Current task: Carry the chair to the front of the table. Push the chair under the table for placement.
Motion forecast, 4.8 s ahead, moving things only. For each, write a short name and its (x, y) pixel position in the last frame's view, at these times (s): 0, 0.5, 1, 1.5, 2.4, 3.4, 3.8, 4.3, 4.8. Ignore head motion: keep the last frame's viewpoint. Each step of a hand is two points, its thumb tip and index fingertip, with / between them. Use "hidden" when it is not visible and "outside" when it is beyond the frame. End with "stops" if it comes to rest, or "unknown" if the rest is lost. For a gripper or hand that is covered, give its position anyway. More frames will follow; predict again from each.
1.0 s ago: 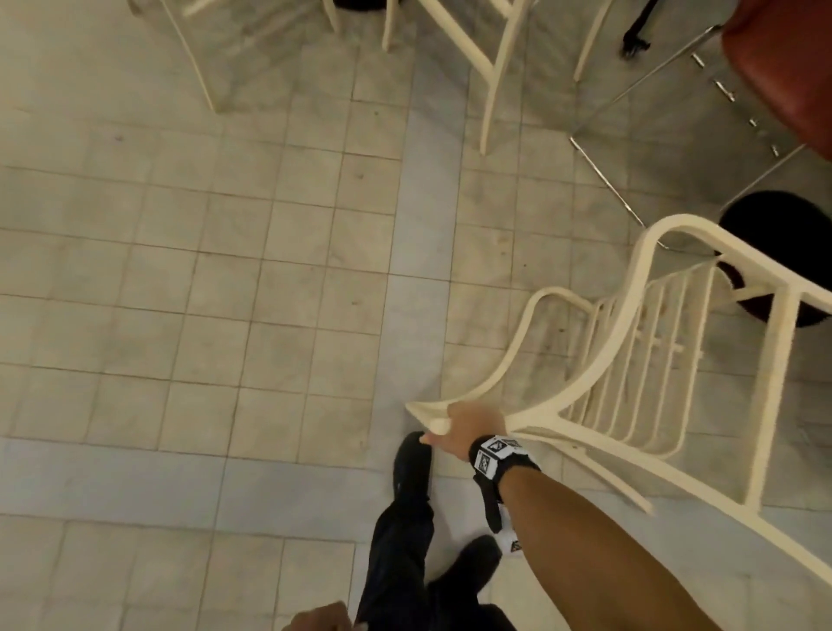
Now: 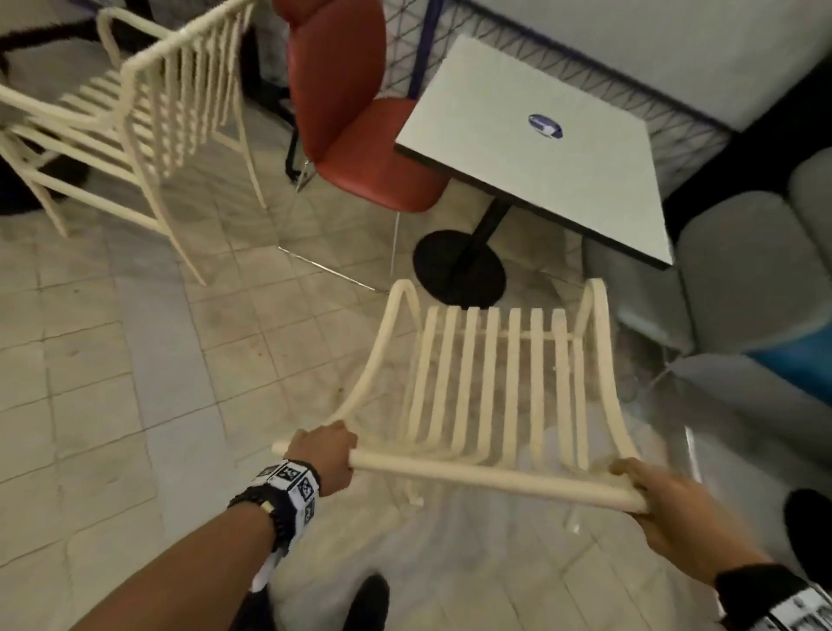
white slatted armchair: (484, 397) (540, 412) (530, 426) (524, 416) (515, 261) (525, 249) (529, 244) (526, 256) (530, 252)
left hand: (354, 465)/(354, 455) (452, 434)/(430, 401) (427, 475)/(402, 458) (382, 416)/(346, 415) (418, 248)/(409, 255) (472, 266)/(452, 259) (481, 263)/(458, 255) (462, 274)/(446, 269) (472, 270)/(450, 261)
right hand: (623, 513)/(604, 483) (656, 542)/(655, 539) (606, 576)/(615, 567) (620, 558)/(623, 572) (619, 352)/(614, 361) (607, 332)/(598, 323) (623, 323)/(614, 318) (617, 338)/(599, 326) (612, 331)/(599, 320)

